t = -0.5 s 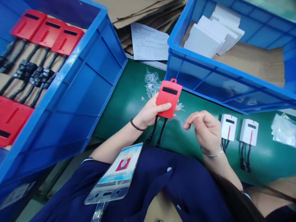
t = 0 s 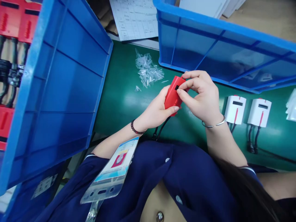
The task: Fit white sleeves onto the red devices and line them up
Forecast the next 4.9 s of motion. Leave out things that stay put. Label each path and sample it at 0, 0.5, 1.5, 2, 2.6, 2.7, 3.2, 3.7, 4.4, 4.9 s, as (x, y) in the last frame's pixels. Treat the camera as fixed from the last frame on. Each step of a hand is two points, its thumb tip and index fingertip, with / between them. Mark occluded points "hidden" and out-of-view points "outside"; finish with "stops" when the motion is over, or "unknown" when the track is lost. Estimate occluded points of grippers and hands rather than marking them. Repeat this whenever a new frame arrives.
red device with black cables: (175, 94) (176, 95) (171, 92) (148, 74) (275, 78) (275, 76) outside outside (273, 74) (238, 88)
white slotted sleeve front: outside outside outside outside (199, 7) (198, 2) (195, 75) (187, 94) (181, 86) (171, 95)
white plain sleeve back: (201, 7) (201, 7) (201, 7) (201, 7) (196, 12) (195, 7) (189, 77) (184, 97) (179, 91) (170, 101)
left hand: (183, 109)/(180, 85) (183, 111)/(182, 87) (177, 104)/(172, 83) (154, 73)/(153, 68) (194, 9)/outside (194, 9)/outside (197, 62)/(198, 61) (180, 99)/(187, 91) (159, 86)/(154, 91) (159, 93)/(158, 94)
right hand: (180, 90)/(179, 91) (178, 91)/(181, 94) (188, 81)/(197, 79) (184, 93)/(182, 91) (213, 101)/(206, 96) (214, 102)/(212, 89) (225, 88)/(215, 79) (217, 79)/(204, 85) (201, 92)/(198, 96) (187, 105)/(186, 101)

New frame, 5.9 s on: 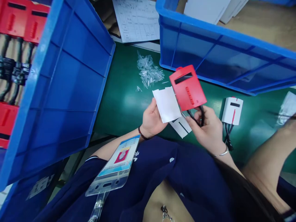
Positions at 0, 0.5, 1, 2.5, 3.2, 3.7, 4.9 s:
red device with black cables: (188, 88) (162, 90) (144, 83) (176, 97) (179, 96) (180, 95) (169, 92)
white slotted sleeve front: (181, 126) (181, 126) (174, 120) (178, 101) (182, 95) (183, 95) (171, 92)
white plain sleeve back: (167, 104) (165, 102) (143, 85) (175, 100) (178, 96) hidden (174, 91)
left hand: (154, 96)/(171, 91) (148, 91)/(175, 90) (127, 71)/(152, 72) (167, 86)/(183, 85) (169, 85)/(187, 86) (184, 101)/(185, 89) (173, 100)/(170, 94)
right hand: (188, 118)/(193, 111) (173, 116)/(174, 107) (173, 126)/(175, 107) (171, 129)/(188, 85) (176, 117)/(189, 76) (183, 119)/(196, 72) (173, 108)/(186, 116)

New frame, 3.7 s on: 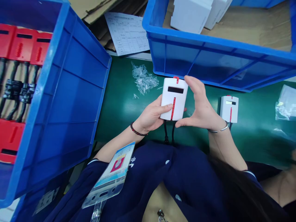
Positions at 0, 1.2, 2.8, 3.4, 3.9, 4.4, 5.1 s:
red device with black cables: (174, 99) (161, 97) hidden hidden (264, 116) stops
red device with black cables: hidden outside outside outside (148, 119) (156, 94) (166, 100)
white slotted sleeve front: (174, 99) (162, 98) hidden hidden (264, 116) stops
left hand: (176, 105)/(177, 93) (165, 105)/(164, 99) outside outside (126, 118)/(134, 119) (137, 87)/(170, 89) (153, 93)/(176, 95)
right hand: (177, 122)/(183, 77) (166, 112)/(180, 119) unknown

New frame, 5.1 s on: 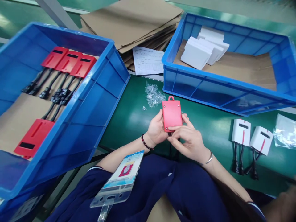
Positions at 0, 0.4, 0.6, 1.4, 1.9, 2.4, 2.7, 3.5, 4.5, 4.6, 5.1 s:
red device with black cables: (172, 115) (173, 110) (172, 109) (179, 119) (177, 120) (176, 119) (173, 117) (202, 103) (275, 109) (255, 107) (241, 107)
white slotted sleeve front: (196, 53) (196, 53) (196, 53) (196, 53) (196, 53) (196, 53) (196, 53) (196, 53) (201, 105) (193, 114) (190, 114)
white plain sleeve back: (195, 55) (195, 55) (195, 55) (195, 55) (195, 55) (195, 55) (195, 55) (195, 55) (203, 105) (194, 115) (190, 116)
left hand: (162, 108)/(182, 112) (178, 117)/(173, 106) (177, 115)/(173, 105) (181, 129)/(182, 114) (180, 132)/(180, 116) (178, 128)/(179, 116) (174, 125)/(172, 113) (202, 100)/(207, 93) (209, 100)/(195, 98) (201, 103)/(184, 110) (187, 124)/(180, 114)
right hand: (169, 137)/(175, 141) (168, 133)/(168, 133) (174, 130)/(174, 133) (183, 116)/(183, 117) (182, 117)/(183, 119) (181, 116)/(181, 119) (184, 111)/(192, 110) (185, 129)/(177, 131) (221, 120)/(217, 109) (206, 119)/(205, 111) (201, 119)/(199, 117)

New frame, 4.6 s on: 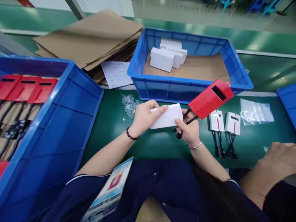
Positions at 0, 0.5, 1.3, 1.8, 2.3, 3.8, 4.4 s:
red device with black cables: (211, 99) (202, 101) (190, 108) (180, 117) (176, 112) (136, 120) (156, 122)
white slotted sleeve front: (166, 116) (165, 115) (159, 120) (155, 125) (156, 140) (170, 122) (155, 119)
white plain sleeve back: (166, 117) (165, 118) (159, 123) (146, 140) (130, 145) (136, 121) (155, 122)
left hand: (168, 105)/(156, 113) (163, 126)/(157, 117) (152, 120)/(153, 122) (134, 130)/(140, 127) (120, 134)/(142, 132) (137, 122)/(141, 113) (149, 116)/(159, 115)
right hand: (175, 118)/(176, 111) (173, 118)/(174, 116) (171, 123)/(169, 124) (166, 135)/(164, 129) (173, 135)/(177, 135) (168, 119)/(167, 109) (156, 114)/(157, 103)

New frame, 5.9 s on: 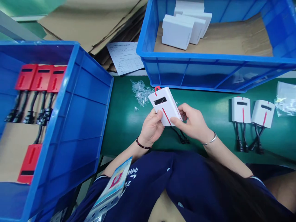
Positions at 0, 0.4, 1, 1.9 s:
red device with black cables: (165, 107) (164, 111) (180, 109) (174, 109)
white slotted sleeve front: (165, 107) (164, 112) (180, 109) (174, 110)
left hand: (164, 108)/(165, 106) (165, 114)/(166, 110) (177, 119)/(176, 120) (175, 120)/(170, 110)
right hand: (170, 114)/(178, 116) (168, 120)/(177, 121) (196, 97)/(191, 103) (180, 114)/(181, 116)

